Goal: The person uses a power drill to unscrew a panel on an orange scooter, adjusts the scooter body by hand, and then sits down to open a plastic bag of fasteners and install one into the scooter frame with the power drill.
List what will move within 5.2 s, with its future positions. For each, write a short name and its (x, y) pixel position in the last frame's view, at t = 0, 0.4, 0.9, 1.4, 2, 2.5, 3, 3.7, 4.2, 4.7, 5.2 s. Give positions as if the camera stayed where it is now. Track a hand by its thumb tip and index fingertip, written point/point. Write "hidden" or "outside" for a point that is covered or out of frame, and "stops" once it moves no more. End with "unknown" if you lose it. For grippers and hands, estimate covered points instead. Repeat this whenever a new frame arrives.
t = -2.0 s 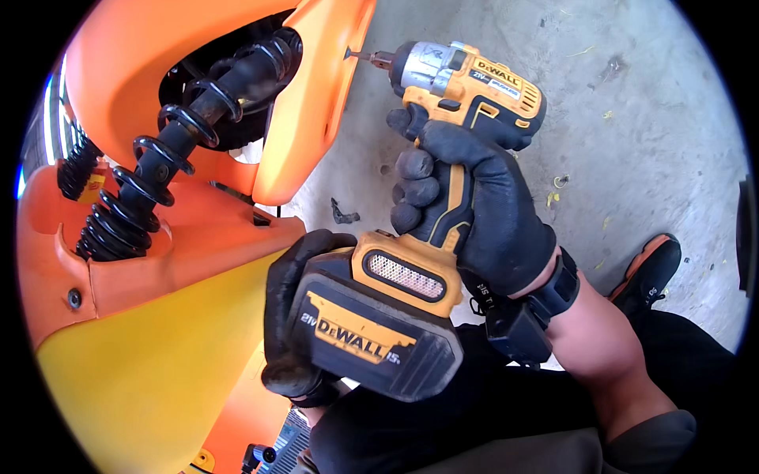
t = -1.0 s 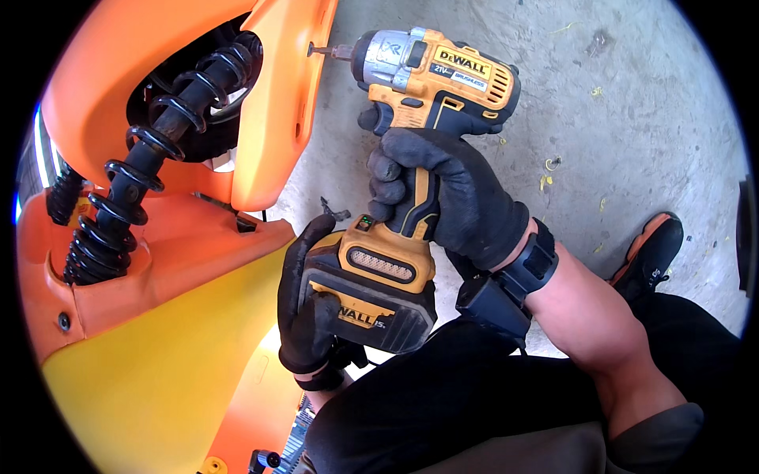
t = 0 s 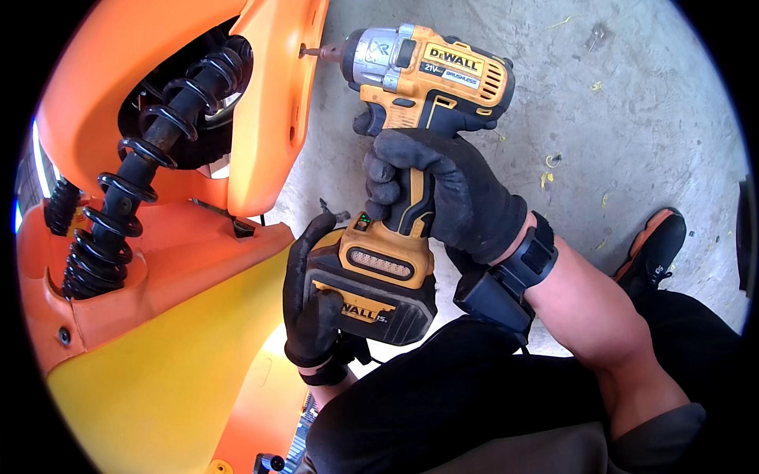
yellow DeWalt power drill: (414, 173) (425, 170) (596, 54) (636, 28) (650, 27) (670, 38) stops
narrow orange scooter side panel: (273, 101) (273, 101) (273, 101) (281, 48) (274, 57) (274, 57) (286, 45) (291, 38) (282, 58) (276, 60) (283, 46)
left hand: (330, 294)/(325, 222) (356, 295)/(340, 217) (299, 189)/(242, 160) (265, 141)/(228, 126) (448, 149)/(435, 94) (343, 150)/(288, 112) (276, 115)/(228, 100) (283, 108)/(244, 113) (271, 138)/(214, 135) (275, 144)/(223, 132) (279, 113)/(241, 112)
right hand: (395, 139)/(366, 141) (401, 140)/(370, 125) (569, 39)/outside (599, 41)/(599, 3) (628, 55)/(620, 20) unknown

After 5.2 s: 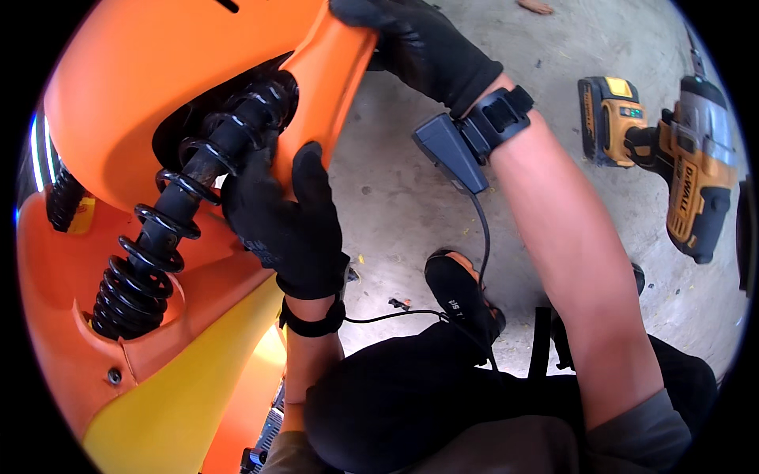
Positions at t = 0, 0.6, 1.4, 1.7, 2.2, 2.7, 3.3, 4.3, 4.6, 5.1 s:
narrow orange scooter side panel: (326, 83) (313, 123) (309, 119) (314, 92) (321, 80) (326, 52) (319, 45) (328, 37) (335, 41) (324, 95)
left hand: (310, 147)/(273, 139) (344, 237)/(279, 228) (345, 232)/(272, 223) (354, 212)/(293, 181) (356, 213)/(292, 179) (396, 156)/(369, 84) (400, 132)/(359, 59) (407, 127)/(360, 53) (395, 123)/(364, 56) (497, 215)/(498, 167)
right hand: outside outside/(321, 3) (326, 90)/(318, 70) (312, 124)/(323, 106) (337, 89)/(359, 82) outside outside outside (419, 16)/outside (452, 90)/(442, 75)

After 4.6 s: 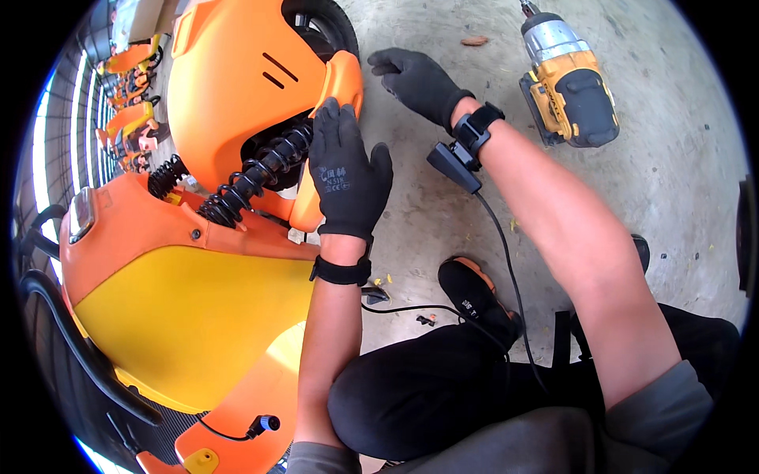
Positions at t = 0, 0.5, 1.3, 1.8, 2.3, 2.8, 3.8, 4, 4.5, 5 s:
yellow DeWalt power drill: (567, 88) (567, 88) (567, 88) (552, 82) (555, 88) hidden hidden hidden hidden outside
narrow orange scooter side panel: (336, 101) (334, 133) (334, 133) (334, 133) (334, 133) hidden hidden hidden hidden hidden
left hand: (379, 145)/(350, 106) (462, 197)/(453, 161) (527, 173)/(506, 148) outside unknown
right hand: (387, 76)/(374, 58) (426, 122)/(420, 114) (572, 170)/(563, 176) (540, 125)/(576, 75) (556, 118)/(585, 88) unknown

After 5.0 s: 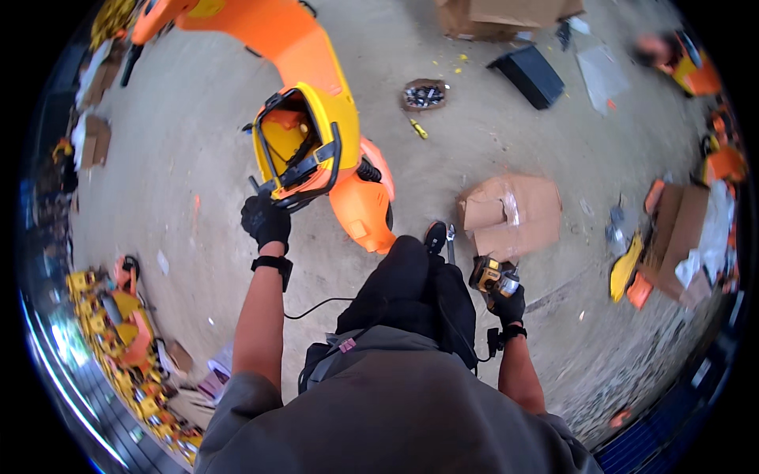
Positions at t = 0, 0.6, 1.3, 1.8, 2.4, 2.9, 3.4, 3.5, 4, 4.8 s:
yellow DeWalt power drill: (495, 278) (508, 199) (487, 96) (449, 101) (442, 115) (442, 112) (441, 111) (441, 111) (441, 111) (435, 112)
left hand: (276, 207)/(268, 197) (280, 226)/(249, 229) (306, 285)/(319, 280) (426, 166)/(421, 168) (435, 112)/(437, 115) (430, 107)/(432, 109) (415, 100)/(418, 101) (418, 98)/(422, 99) (428, 107)/(427, 109) (443, 112)/(432, 113)
right hand: (492, 291)/(510, 283) (511, 206)/(521, 192) (493, 105)/(499, 89) (457, 110)/(453, 93) (452, 130)/(449, 114) (452, 128)/(447, 110) (448, 110)/(443, 101) (447, 103)/(444, 98) (439, 90)/(438, 88) (427, 97)/(427, 93)

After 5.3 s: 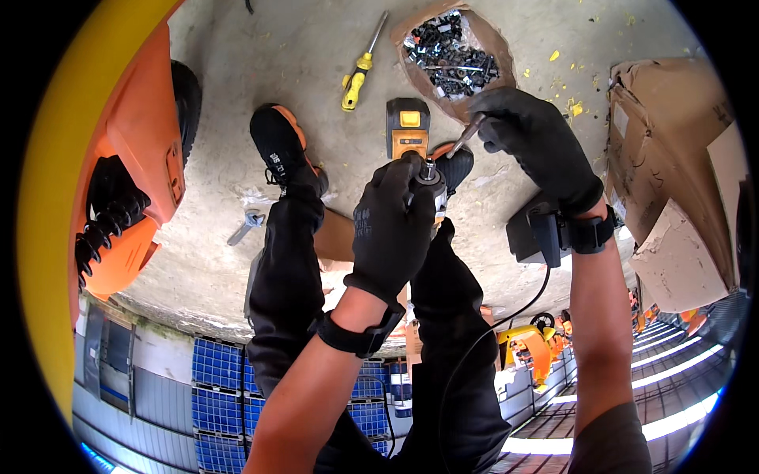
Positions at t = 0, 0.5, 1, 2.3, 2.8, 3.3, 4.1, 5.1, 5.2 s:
yellow DeWalt power drill: (415, 156) (412, 150) (415, 185) stops
metal socket bit: (465, 136) (446, 138) hidden hidden hidden hidden hidden hidden hidden
small clear plastic bag: (254, 197) (254, 197) (254, 197) (254, 197) (254, 197) (259, 183) (188, 291) (480, 363) (469, 302)
left hand: (422, 191)/(414, 162) (431, 183)/(422, 162) (331, 183)/(324, 164) (199, 393)/(182, 382) (150, 308)/(152, 294) (261, 185)/(252, 181) (183, 290)/(184, 268) (482, 410)/(508, 291) (459, 301)/(455, 230)
right hand: (490, 123)/(478, 108) (469, 130)/(455, 112) (466, 110)/(456, 93) unknown

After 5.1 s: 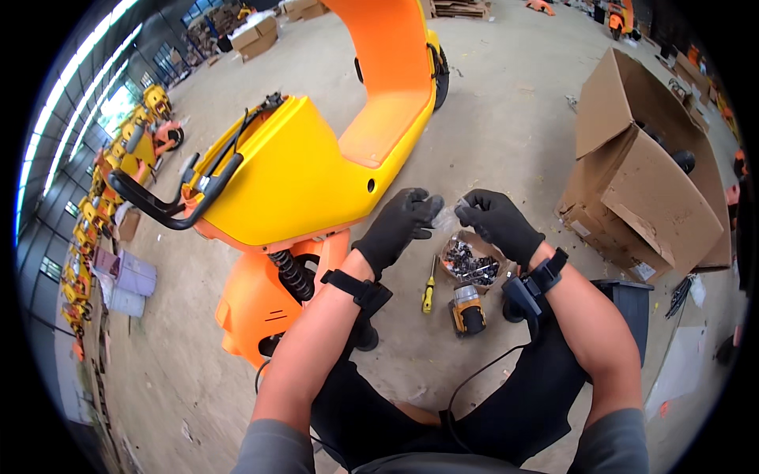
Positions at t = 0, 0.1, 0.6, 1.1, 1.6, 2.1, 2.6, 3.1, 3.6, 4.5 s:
metal socket bit: hidden hidden hidden hidden hidden hidden hidden hidden (474, 234) (459, 224)
small clear plastic bag: (446, 218) (435, 216) (444, 226) (447, 236) (432, 227) (436, 234) (442, 235) (439, 234) (440, 240) (443, 241)
left hand: (434, 201)/(434, 201) (437, 219)/(437, 222) (438, 234)/(436, 235) (448, 244)/(443, 236) (426, 223)/(428, 220) (430, 227)/(437, 220) (431, 220)/(438, 222) (441, 232)/(442, 235) (435, 237)/(434, 243) (439, 242)/(449, 241)
right hand: (459, 209)/(460, 213) (449, 220)/(452, 220) (458, 223)/(459, 225) (461, 239)/(463, 237) (460, 220)/(461, 223) (457, 231)/(450, 225) (456, 222)/(451, 225) (453, 236)/(454, 233) (466, 210)/(461, 205) (471, 208)/(464, 203)

